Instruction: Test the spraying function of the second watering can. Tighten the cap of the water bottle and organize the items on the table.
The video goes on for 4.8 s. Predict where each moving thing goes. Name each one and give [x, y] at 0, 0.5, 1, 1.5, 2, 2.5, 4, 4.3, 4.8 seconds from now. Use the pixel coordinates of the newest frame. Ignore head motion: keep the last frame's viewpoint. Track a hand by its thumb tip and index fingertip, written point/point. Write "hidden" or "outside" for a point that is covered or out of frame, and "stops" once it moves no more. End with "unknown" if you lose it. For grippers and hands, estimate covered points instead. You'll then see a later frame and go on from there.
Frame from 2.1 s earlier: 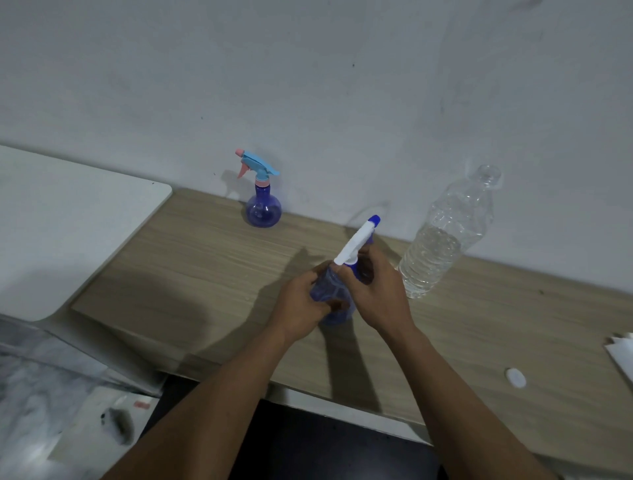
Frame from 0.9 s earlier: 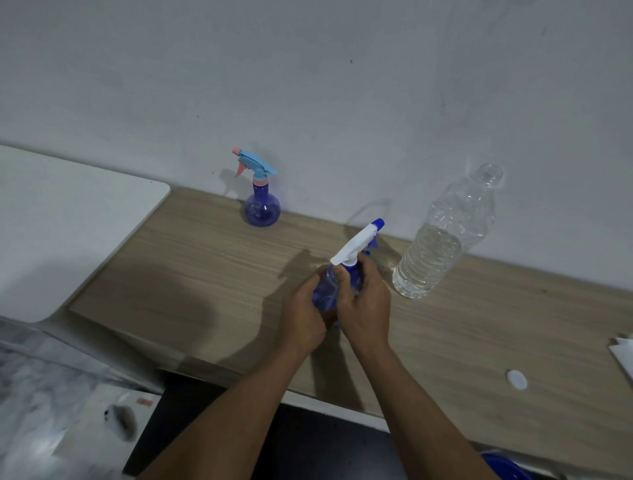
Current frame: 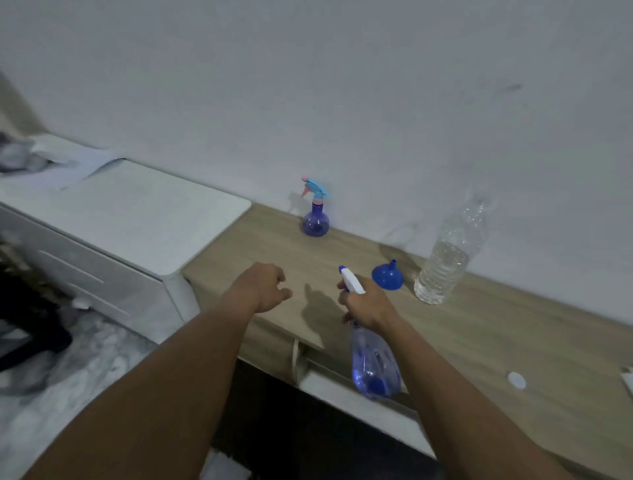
blue spray bottle with white nozzle: [369, 346] [370, 382] [379, 395] [381, 389] [366, 353] [341, 261] [360, 222] stops
white bottle cap: [516, 380] [516, 380] [516, 380] [516, 380] [516, 380] [516, 380] [516, 380] [516, 380] [519, 317]
left hand: [292, 290]/[281, 276] [274, 308]/[262, 291] [274, 315]/[262, 296] [271, 312]/[259, 294] [290, 306]/[281, 286] [333, 278]/[333, 253] [352, 233]/[355, 229] [423, 245]/[413, 219] [464, 263]/[443, 228]
right hand: [346, 297]/[340, 293] [324, 311]/[337, 322] [334, 318]/[350, 324] [333, 312]/[349, 320] [341, 285]/[348, 291] [344, 230]/[343, 226] [378, 225]/[393, 214] [420, 285]/[432, 277] [516, 378]/[510, 368]

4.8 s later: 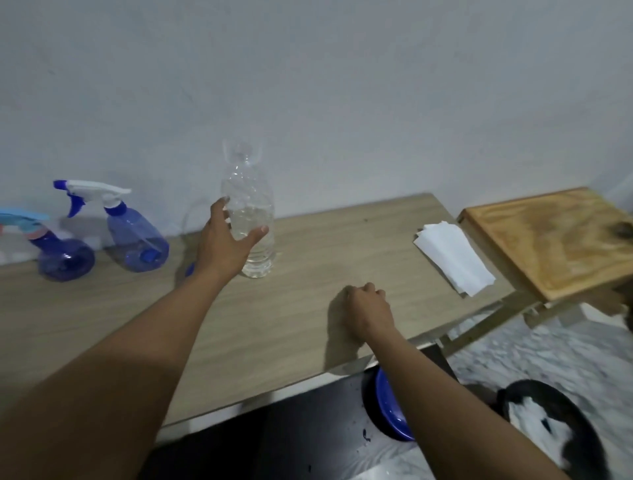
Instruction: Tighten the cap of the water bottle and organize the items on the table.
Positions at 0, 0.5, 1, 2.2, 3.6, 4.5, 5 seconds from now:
clear plastic water bottle: [249, 213] [253, 218] [254, 218] [252, 217] [253, 211] [253, 188] [257, 208]
white bottle cap: [338, 252] [308, 186] [244, 145] [237, 146] [243, 144] [238, 122] [239, 123]
blue funnel: [190, 269] [190, 269] [190, 269] [190, 269] [190, 269] [213, 247] [215, 243]
left hand: [267, 228]/[228, 196] [277, 220]/[225, 185] [273, 220]/[225, 186] [269, 216]/[226, 184] [271, 220]/[226, 180] [211, 247]/[198, 234] [212, 243]/[199, 235]
right hand: [357, 302]/[351, 293] [303, 193]/[302, 185] [241, 152]/[234, 138] [237, 150]/[236, 143] [231, 176]/[250, 133] [238, 208]/[264, 177] [252, 221]/[278, 190]

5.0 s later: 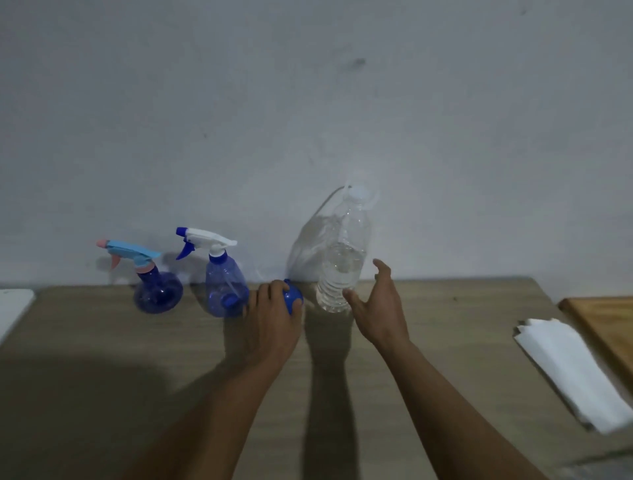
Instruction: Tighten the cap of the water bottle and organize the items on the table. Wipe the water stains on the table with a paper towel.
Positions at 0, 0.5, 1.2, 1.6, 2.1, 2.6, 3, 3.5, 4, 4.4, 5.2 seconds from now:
white paper towel sheet: hidden hidden [593, 365] [592, 365] [610, 375] outside [583, 300] [308, 337] [116, 392] [129, 380] [154, 375]
left hand: [298, 305]/[287, 294] [449, 327]/[448, 306] [541, 374]/[556, 361] [541, 370]/[552, 365] [599, 333]/[594, 335] outside [544, 274]/[543, 281] [260, 321]/[265, 322] [67, 366]/[63, 370] [98, 337]/[99, 320] [137, 378]/[145, 340]
right hand: [346, 291]/[376, 260] [495, 359]/[515, 340] [580, 403]/[586, 389] [593, 394]/[585, 392] outside outside outside/[624, 293] [347, 331]/[333, 328] [158, 363]/[160, 368] [163, 337]/[169, 326] [157, 385]/[176, 342]

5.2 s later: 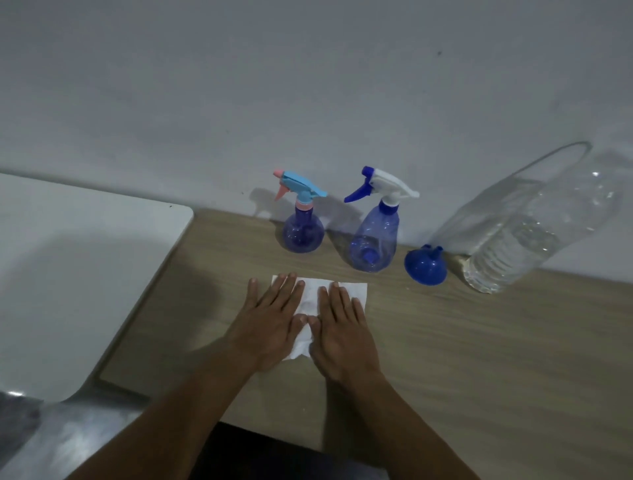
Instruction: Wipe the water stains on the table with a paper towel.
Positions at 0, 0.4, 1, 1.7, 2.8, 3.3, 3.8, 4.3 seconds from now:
white paper towel sheet: [315, 315] [401, 325] [525, 348] [408, 336] [390, 370] [445, 319] [548, 393] outside
left hand: [302, 314]/[300, 278] [391, 322]/[381, 290] [513, 351]/[497, 312] [391, 332]/[385, 294] [366, 365]/[345, 338] [429, 316]/[412, 284] [521, 390]/[503, 346] outside/[515, 466]
right hand: [311, 325]/[324, 287] [401, 328]/[410, 294] [532, 359]/[524, 321] [402, 340]/[412, 305] [392, 378]/[394, 335] [448, 324]/[447, 288] [548, 410]/[538, 365] outside

